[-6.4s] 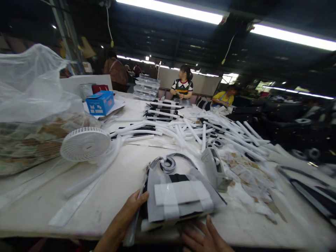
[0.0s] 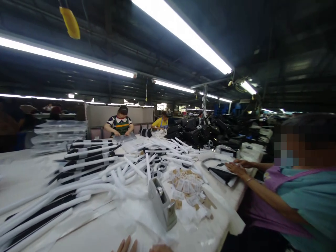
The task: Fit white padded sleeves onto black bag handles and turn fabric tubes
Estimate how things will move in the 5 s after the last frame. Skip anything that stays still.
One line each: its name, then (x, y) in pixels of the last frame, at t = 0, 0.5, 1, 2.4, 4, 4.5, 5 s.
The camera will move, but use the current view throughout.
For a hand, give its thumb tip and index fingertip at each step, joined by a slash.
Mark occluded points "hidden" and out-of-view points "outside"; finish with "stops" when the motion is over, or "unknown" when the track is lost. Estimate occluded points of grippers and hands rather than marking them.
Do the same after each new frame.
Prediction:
thin translucent white sheet: (139, 220) (139, 220) (139, 220) outside (133, 227) (129, 212) (126, 213)

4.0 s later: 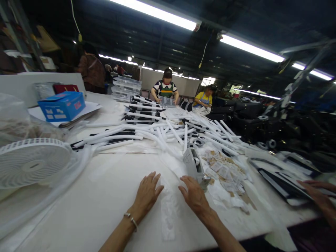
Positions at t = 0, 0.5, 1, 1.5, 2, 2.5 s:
thin translucent white sheet: (171, 172) (169, 160) (168, 161) (167, 161) (163, 169) (163, 169)
left hand: (160, 186)/(159, 175) (161, 189)/(160, 177) (161, 188)/(160, 176) (159, 181)/(157, 170) (150, 172)/(153, 164) (132, 185)/(136, 180)
right hand: (182, 186)/(180, 179) (177, 170)/(174, 171) unknown

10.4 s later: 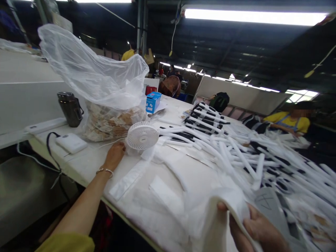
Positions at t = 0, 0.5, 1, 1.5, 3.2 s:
bunch of flat white wrapping strips: (226, 202) (213, 194) (194, 182) (201, 160) (86, 218)
left hand: (122, 150)/(126, 150) (114, 161)/(118, 159) unknown

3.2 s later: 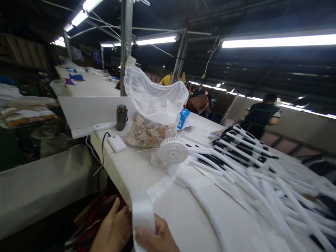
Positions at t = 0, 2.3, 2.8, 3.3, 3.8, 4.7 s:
bunch of flat white wrapping strips: (143, 213) hidden (162, 174) stops
curved white foam sleeve: (206, 203) (206, 203) (206, 196) (221, 207) (223, 199) (223, 199)
thin translucent white sheet: hidden outside outside outside outside (258, 226)
right hand: (138, 236)/(129, 231) (185, 220)/(182, 220) (212, 232)/(206, 215) (220, 228)/(215, 217) (244, 206)/(237, 193) (277, 215)/(278, 224)

